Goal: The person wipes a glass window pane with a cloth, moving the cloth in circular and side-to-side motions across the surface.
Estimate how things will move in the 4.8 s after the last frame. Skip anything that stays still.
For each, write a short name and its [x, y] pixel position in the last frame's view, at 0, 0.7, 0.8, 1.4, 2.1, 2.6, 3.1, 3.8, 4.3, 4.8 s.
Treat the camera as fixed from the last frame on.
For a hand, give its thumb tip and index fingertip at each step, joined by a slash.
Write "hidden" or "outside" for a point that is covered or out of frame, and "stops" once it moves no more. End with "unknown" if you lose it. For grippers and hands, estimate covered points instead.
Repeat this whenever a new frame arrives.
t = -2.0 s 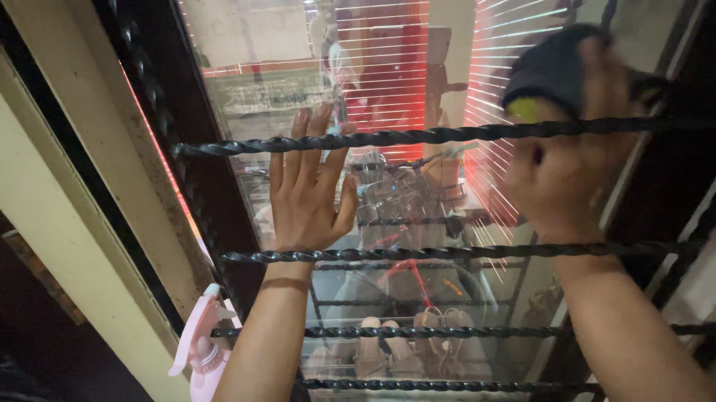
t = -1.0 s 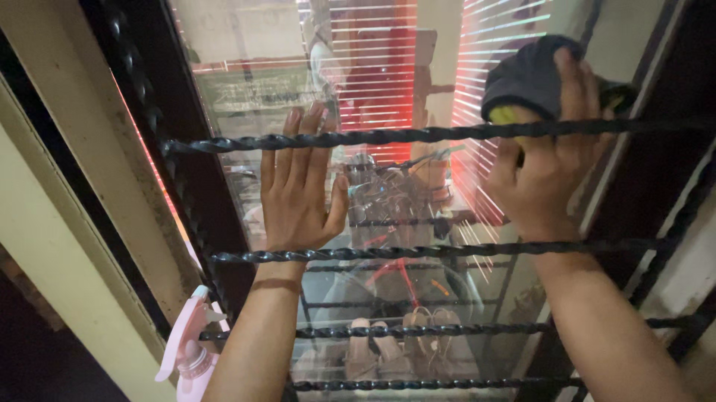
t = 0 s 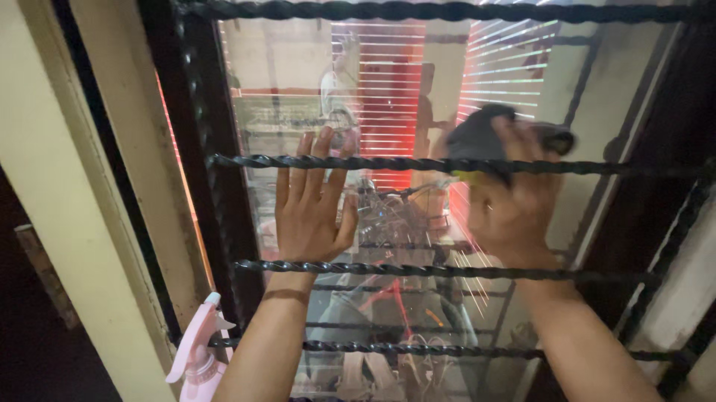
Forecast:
dark gray and yellow cloth: [498, 143] [582, 112] [536, 126] [448, 168] [551, 128] [507, 139] [472, 157] [576, 127] [519, 136] [465, 158]
right hand: [478, 176]/[465, 168] [540, 145]/[540, 134] [501, 158]/[506, 135] [434, 198]/[444, 191] [497, 168]/[504, 166] [487, 173]/[478, 167] [452, 190]/[448, 189] [550, 167]/[571, 138] [496, 184]/[492, 171] [456, 196]/[461, 184]

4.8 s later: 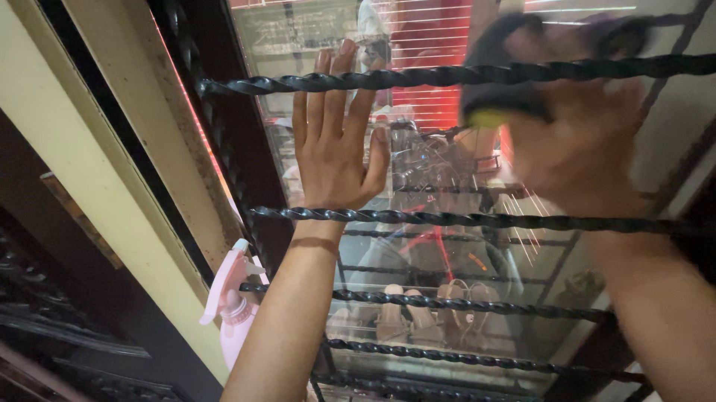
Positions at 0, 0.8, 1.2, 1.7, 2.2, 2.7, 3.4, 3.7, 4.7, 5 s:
dark gray and yellow cloth: [531, 65] [661, 38] [555, 58] [528, 67] [505, 89] [516, 77] [500, 87] [638, 29] [522, 76] [496, 87]
right hand: [515, 119]/[523, 102] [591, 108]/[591, 107] [543, 107]/[550, 104] [527, 108]/[538, 102] [486, 130]/[501, 120] [489, 139]/[502, 135] [473, 140]/[477, 134] [592, 92]/[586, 61] [583, 107]/[589, 101] [508, 128]/[511, 120]

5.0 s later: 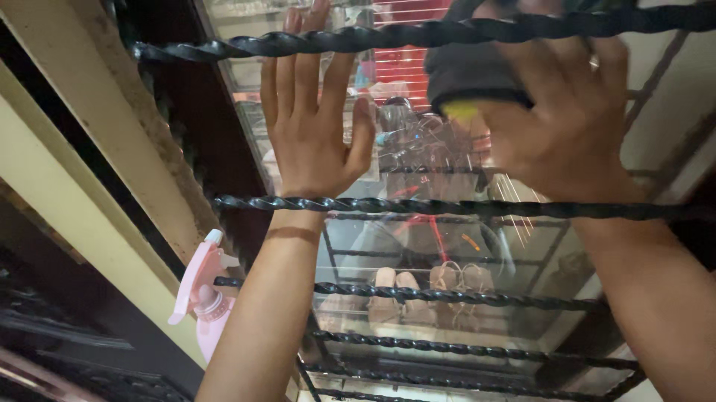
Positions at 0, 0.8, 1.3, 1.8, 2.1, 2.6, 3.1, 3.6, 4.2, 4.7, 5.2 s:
dark gray and yellow cloth: [492, 56] [633, 9] [589, 30] [519, 51] [654, 7] [642, 13] [532, 41] [515, 51] [511, 43] [540, 34] [534, 35]
right hand: [504, 104]/[508, 94] [614, 86]/[608, 75] [605, 95]/[589, 77] [501, 105]/[500, 89] [633, 69]/[644, 29] [610, 75]/[591, 61] [515, 93]/[511, 73] [499, 96]/[496, 90] [513, 92]/[507, 88] [521, 88]/[514, 95] [522, 89]/[513, 84]

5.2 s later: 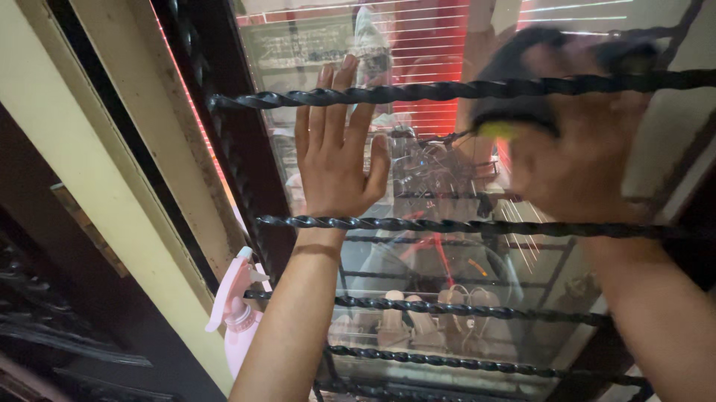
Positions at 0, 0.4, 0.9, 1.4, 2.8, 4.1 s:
dark gray and yellow cloth: [537, 78] [625, 46] [666, 50] [656, 53] [504, 105] [482, 120]
right hand: [528, 123]/[520, 119] [588, 120]/[581, 86] [602, 115]/[602, 104] [630, 104]/[627, 65] [471, 156]/[480, 144] [504, 151]/[507, 137]

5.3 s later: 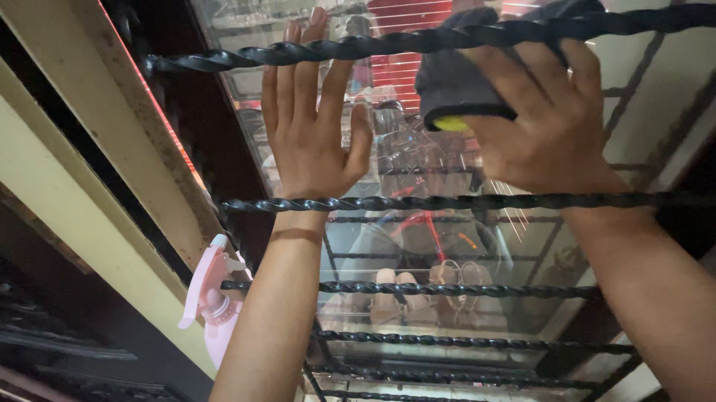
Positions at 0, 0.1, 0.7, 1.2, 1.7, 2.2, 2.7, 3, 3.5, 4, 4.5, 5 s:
dark gray and yellow cloth: [487, 67] [498, 54] [535, 36] [495, 63] [500, 60] [556, 47] [504, 67] [472, 79] [497, 61] [553, 27] outside outside
right hand: [465, 123]/[475, 113] [488, 110]/[498, 97] [527, 90]/[535, 66] [506, 108]/[512, 96] [504, 103]/[508, 90] [570, 92]/[571, 62] [556, 86]/[568, 83] [483, 123]/[491, 117] [539, 81]/[526, 68] [542, 85]/[534, 80] [627, 58]/[612, 32] [623, 63]/[618, 38]

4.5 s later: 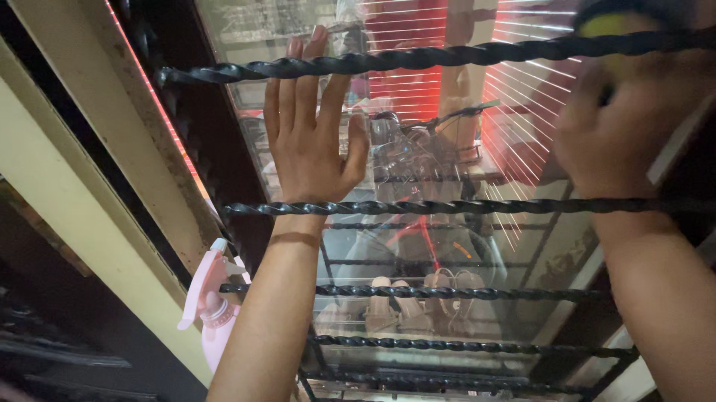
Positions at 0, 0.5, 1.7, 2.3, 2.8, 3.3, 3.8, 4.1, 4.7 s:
dark gray and yellow cloth: [632, 20] [650, 16] hidden hidden [520, 76] [478, 92] [538, 64] [593, 38] [542, 42]

